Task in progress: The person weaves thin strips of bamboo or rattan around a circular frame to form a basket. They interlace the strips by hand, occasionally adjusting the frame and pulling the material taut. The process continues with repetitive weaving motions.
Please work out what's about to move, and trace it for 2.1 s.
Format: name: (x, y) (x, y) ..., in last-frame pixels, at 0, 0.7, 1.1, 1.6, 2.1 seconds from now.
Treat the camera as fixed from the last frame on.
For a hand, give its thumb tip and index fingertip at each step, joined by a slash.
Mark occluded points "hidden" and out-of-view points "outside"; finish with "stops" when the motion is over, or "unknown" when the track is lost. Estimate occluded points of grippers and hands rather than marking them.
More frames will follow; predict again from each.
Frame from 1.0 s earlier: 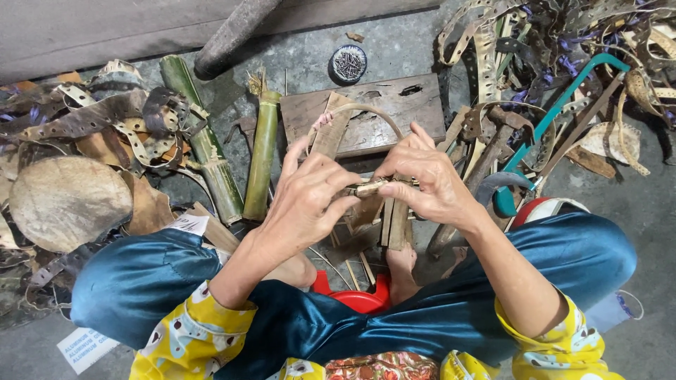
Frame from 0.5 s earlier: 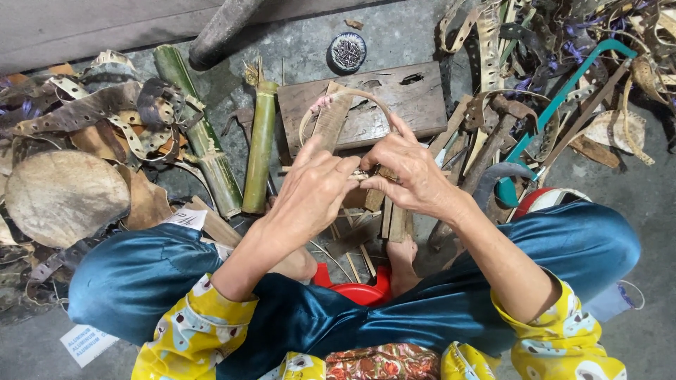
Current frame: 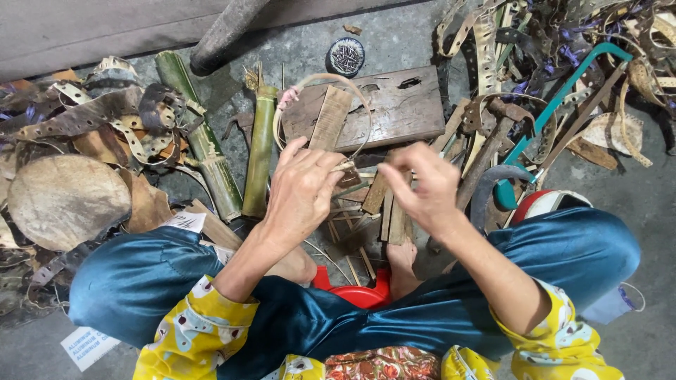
bamboo hoop with pink binding and wooden tab: (322, 121) (320, 128) (317, 134) (315, 131) (285, 108)
left hand: (343, 174)/(344, 163) (337, 166)/(339, 151) (343, 160)/(338, 138) (348, 161)/(344, 146) (316, 142)/(316, 131)
right hand: (380, 166)/(393, 166) (354, 167)/(353, 168) (353, 169)/(353, 169) (345, 174)/(343, 173) (378, 178)/(398, 176)

